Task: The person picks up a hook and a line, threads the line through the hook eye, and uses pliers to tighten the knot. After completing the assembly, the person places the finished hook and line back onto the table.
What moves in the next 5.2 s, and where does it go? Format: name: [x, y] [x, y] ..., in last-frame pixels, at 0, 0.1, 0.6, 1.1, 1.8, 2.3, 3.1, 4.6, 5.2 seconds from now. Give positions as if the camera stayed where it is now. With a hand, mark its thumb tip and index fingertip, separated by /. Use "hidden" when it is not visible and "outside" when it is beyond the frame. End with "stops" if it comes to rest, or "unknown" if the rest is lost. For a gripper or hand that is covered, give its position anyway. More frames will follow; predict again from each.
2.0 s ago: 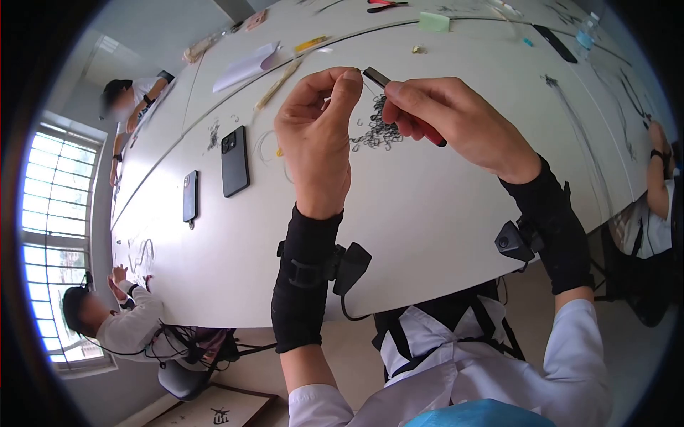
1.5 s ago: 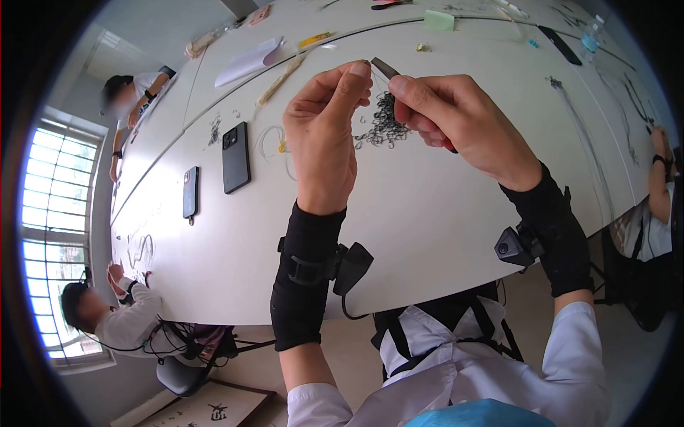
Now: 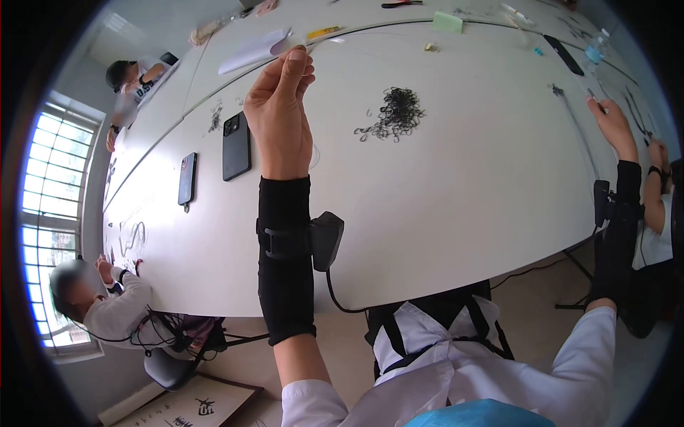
red and black pliers: [598, 106] [599, 85] [426, 43] [431, 56] [433, 51] [443, 52] [416, 72] hidden [620, 111]
fish hook with tied clear line: [307, 46] [322, 41] [397, 52] [406, 74] [382, 62] [415, 65] [368, 46] hidden [615, 111]
left hand: [294, 58]/[301, 53] [313, 54]/[318, 46] [389, 61]/[387, 54] [396, 71]/[395, 72] [362, 65]/[372, 64] [404, 76]/[410, 70] [364, 59]/[355, 55] [333, 43]/[318, 21] [304, 50]/[304, 34]
right hand: [586, 89]/[597, 106] [584, 76]/[594, 84] [407, 57]/[401, 65] [418, 69]/[422, 78] [413, 66]/[414, 72] [433, 60]/[419, 60] [412, 58]/[412, 101] unknown

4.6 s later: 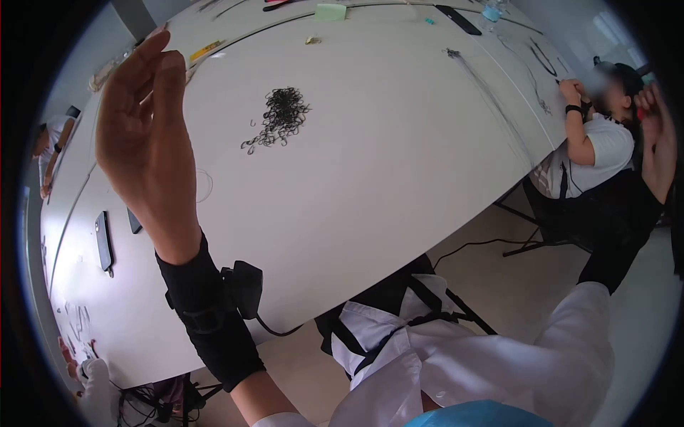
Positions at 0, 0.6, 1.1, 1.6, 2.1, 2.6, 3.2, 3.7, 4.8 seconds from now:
red and black pliers: [641, 109] [526, 56] [462, 45] [405, 47] [255, 91] [199, 163] [211, 130] outside [283, 42]
fish hook with tied clear line: hidden [520, 57] [452, 51] hidden hidden hidden hidden hidden hidden
clear fishing line strand: hidden hidden hidden hidden hidden [200, 182] [184, 174] [233, 85] [246, 72]
left hand: [177, 59]/[165, 41] [150, 77]/[155, 59] [153, 79]/[158, 65] [174, 186]/[174, 179] [190, 196]/[189, 193] [197, 188]/[194, 187] [191, 191]/[182, 170] [175, 170]/[175, 156] [283, 88]/[287, 96]

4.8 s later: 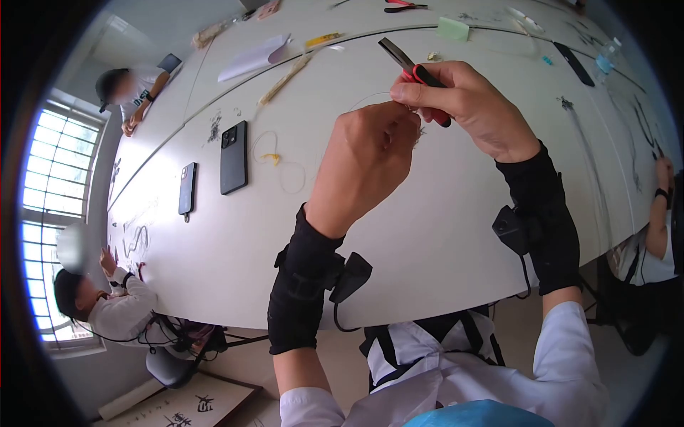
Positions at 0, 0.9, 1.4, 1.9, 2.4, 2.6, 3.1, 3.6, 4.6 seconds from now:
red and black pliers: [416, 75] [448, 56] [441, 56] [475, 59] [562, 70] [592, 80] [527, 69] [418, 74] [411, 76]
clear fishing line strand: [374, 95] [411, 141] [420, 103] [420, 155] [470, 156] [488, 157] [481, 157] [439, 182] [427, 180]
small black fish hook: hidden hidden hidden hidden [359, 145] [359, 143] [367, 140] [372, 100] [376, 85]
left hand: [409, 122]/[410, 129] [405, 102]/[396, 86] [373, 83]/[366, 77] [357, 112]/[363, 106] unknown
right hand: [396, 90]/[405, 109] [423, 66]/[430, 81] [416, 76]/[416, 80] [479, 34]/[461, 50] unknown

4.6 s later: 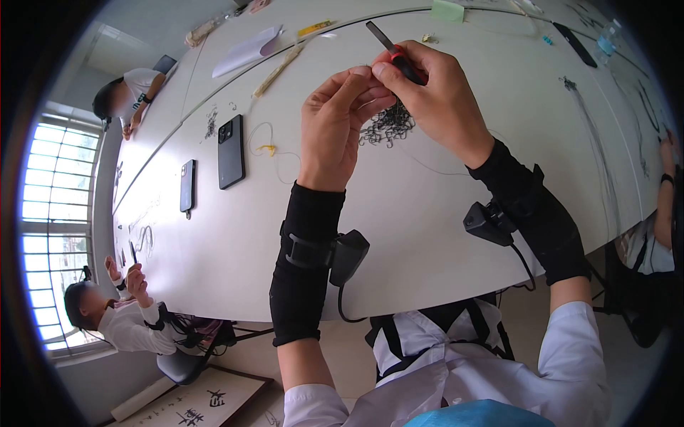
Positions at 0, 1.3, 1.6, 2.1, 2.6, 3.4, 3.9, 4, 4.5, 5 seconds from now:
red and black pliers: [399, 57] [392, 69] [404, 44] [405, 45] [404, 48] [404, 56] [477, 19] [499, 13] [454, 34] [485, 23]
clear fishing line strand: [422, 164] [419, 165] [420, 164] [421, 164] [418, 164] [419, 166] [368, 73] [370, 66] [413, 69] [382, 78]
small black fish hook: [371, 70] [366, 66] [370, 62] [383, 66] [384, 68] [374, 62] [315, 99] [285, 112] [407, 96] [357, 89]
left hand: [361, 68]/[372, 67] [353, 69]/[367, 67] [357, 69]/[371, 74] [371, 70]/[383, 73] [375, 69]/[383, 78] [357, 67]/[371, 74] [302, 100]/[305, 113] [281, 109]/[281, 119] [391, 106]/[391, 105] [335, 99]/[335, 95]
right hand: [382, 65]/[388, 68] [374, 74]/[373, 89] [383, 59]/[382, 63] [386, 56]/[384, 61] [384, 59]/[386, 64] [384, 66]/[382, 77] [459, 13]/[441, 11] [478, 8]/[461, 8] [448, 52]/[436, 66] [464, 37]/[456, 36]

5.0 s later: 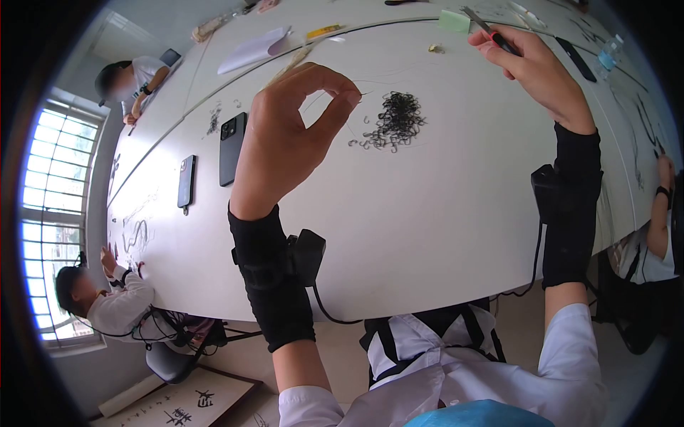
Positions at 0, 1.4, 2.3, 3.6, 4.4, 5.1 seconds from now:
red and black pliers: [495, 37] [425, 67] [417, 73] [426, 66] [421, 52] [421, 55]
clear fishing line strand: [395, 83] [424, 148] [426, 151] stops
small black fish hook: [362, 94] [385, 95] [387, 96] [393, 92] [376, 78] [396, 90]
left hand: [351, 100]/[350, 96] [373, 99]/[367, 94] [378, 103]/[373, 96] [383, 98]/[380, 91] [371, 85]/[367, 81] [387, 98]/[386, 87]
right hand: [475, 49]/[465, 47] [414, 93]/[424, 103] [398, 95]/[410, 110] [405, 82]/[415, 101] [399, 76]/[407, 81] [401, 72]/[408, 76]

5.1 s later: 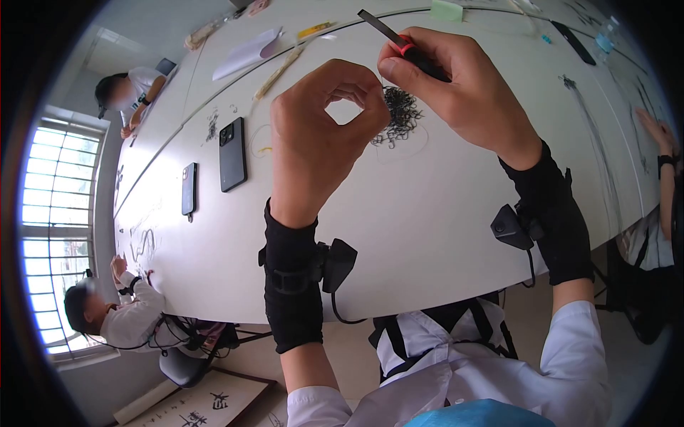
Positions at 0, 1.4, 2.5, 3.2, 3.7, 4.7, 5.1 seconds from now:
red and black pliers: [406, 48] [422, 36] [422, 37] [413, 40] [420, 48] [405, 60] [424, 34]
clear fishing line strand: [423, 147] [416, 159] stops
small black fish hook: [384, 86] [393, 74] [372, 69] [387, 78] [384, 78] [360, 53] [395, 74]
left hand: [375, 96]/[373, 84] [381, 80]/[377, 70] [366, 72]/[367, 75] [381, 81]/[379, 81] [379, 86]/[374, 81] [354, 64]/[348, 61] [383, 81]/[377, 73]
right hand: [386, 68]/[396, 72] [393, 54]/[398, 59] [397, 57]/[404, 63] [391, 59]/[390, 66] [393, 69]/[393, 74] [377, 78]/[387, 70] [389, 56]/[399, 59]

